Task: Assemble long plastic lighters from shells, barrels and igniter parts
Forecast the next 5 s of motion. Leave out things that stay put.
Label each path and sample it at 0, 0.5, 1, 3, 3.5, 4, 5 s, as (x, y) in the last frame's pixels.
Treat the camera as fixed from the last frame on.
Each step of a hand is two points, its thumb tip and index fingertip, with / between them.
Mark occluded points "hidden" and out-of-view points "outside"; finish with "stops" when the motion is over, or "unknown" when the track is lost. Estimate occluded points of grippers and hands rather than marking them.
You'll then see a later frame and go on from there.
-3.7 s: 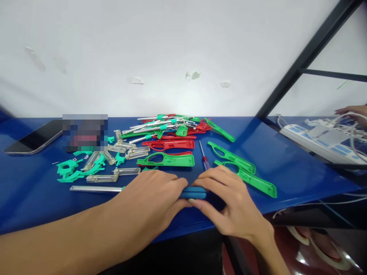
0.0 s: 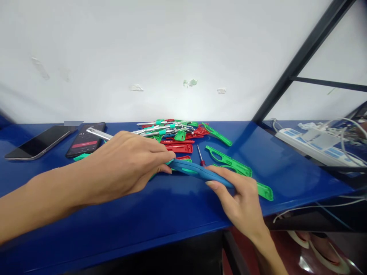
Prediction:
blue long lighter: (179, 165) (181, 165) (177, 170) hidden (256, 149) stops
green lighter shell half: (260, 189) (260, 189) (260, 189) (260, 189) (209, 189) (181, 190) (176, 193)
right hand: (207, 177)/(202, 173) (208, 176)/(203, 174) (202, 183)/(199, 175) unknown

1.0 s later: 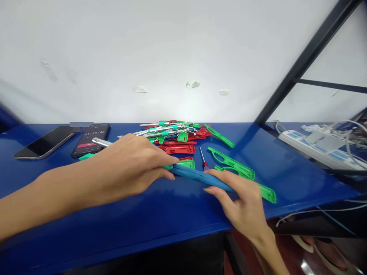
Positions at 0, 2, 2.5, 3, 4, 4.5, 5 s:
blue long lighter: (180, 170) hidden (259, 151) stops
green lighter shell half: (263, 191) (263, 191) (211, 191) (182, 190) (178, 194) (175, 197) (175, 197)
metal barrel with teal collar and wired igniter: hidden hidden hidden hidden (168, 117) (157, 186) (149, 191)

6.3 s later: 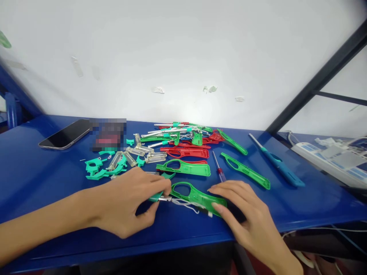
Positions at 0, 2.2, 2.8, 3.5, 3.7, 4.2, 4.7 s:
green lighter shell half: (196, 198) (198, 182) stops
green lighter shell half: (233, 143) (236, 138) (211, 216) (200, 213) stops
metal barrel with teal collar and wired igniter: (163, 199) (170, 221) (171, 244) (171, 193) (171, 195) (169, 198) (169, 199)
left hand: (154, 202)/(165, 202) (161, 211)/(164, 219) (161, 231)/(165, 234) (170, 196)/(178, 194) (166, 193)/(178, 194) (164, 195)/(171, 199) (163, 195)/(169, 199)
right hand: (215, 203)/(210, 194) (234, 143)/(235, 136) (226, 228)/(212, 204) (211, 227)/(204, 208) (205, 230)/(201, 208) (207, 226)/(206, 198) (208, 222)/(207, 200)

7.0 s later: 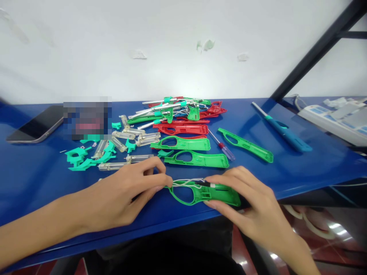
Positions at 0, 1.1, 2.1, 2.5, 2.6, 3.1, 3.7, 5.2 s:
left hand: (156, 182)/(173, 189) (154, 182)/(170, 191) (161, 182)/(176, 180) (166, 184)/(173, 184) stops
right hand: (209, 199)/(206, 182) (208, 198)/(205, 182) (210, 192)/(204, 182) (208, 186)/(203, 185) (209, 186)/(204, 185) (210, 187)/(204, 186) (210, 190)/(204, 189) (206, 193)/(202, 189)

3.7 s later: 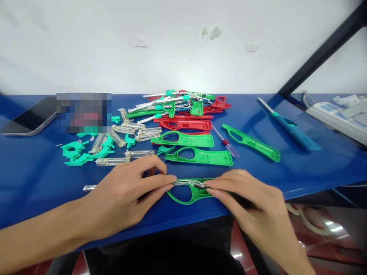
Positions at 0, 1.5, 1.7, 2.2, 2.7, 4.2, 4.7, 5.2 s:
right hand: (213, 189)/(207, 188) (208, 192)/(206, 188) (209, 191)/(204, 185) (212, 191)/(201, 187) (219, 193)/(200, 188) (211, 191)/(198, 189) stops

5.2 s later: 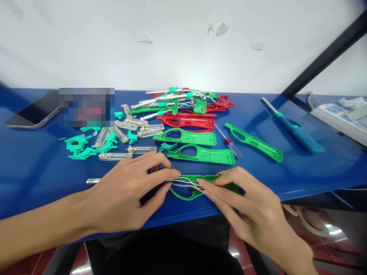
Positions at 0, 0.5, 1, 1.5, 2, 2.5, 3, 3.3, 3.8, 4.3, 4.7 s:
metal barrel with teal collar and wired igniter: (172, 180) (172, 180) (172, 180) (174, 181) (176, 181) (176, 181) (175, 181) (175, 181) (175, 181) (167, 180) (160, 181)
left hand: (165, 181)/(181, 176) (165, 181)/(181, 177) (165, 180)/(180, 177) (170, 181)/(179, 179) (169, 181)/(179, 179) (170, 179)/(176, 182) (171, 179)/(174, 181) (170, 178)/(173, 180) (169, 180)/(175, 181) (168, 178)/(177, 173) (151, 149)/(165, 146)
right hand: (215, 192)/(199, 184) (214, 201)/(200, 184) (214, 201)/(207, 182) (198, 185)/(196, 188) (196, 185)/(195, 186) (196, 187)/(196, 187) (199, 195)/(199, 187) (199, 193)/(198, 186) (210, 184)/(199, 183) (200, 195)/(195, 182) (202, 193)/(196, 182)

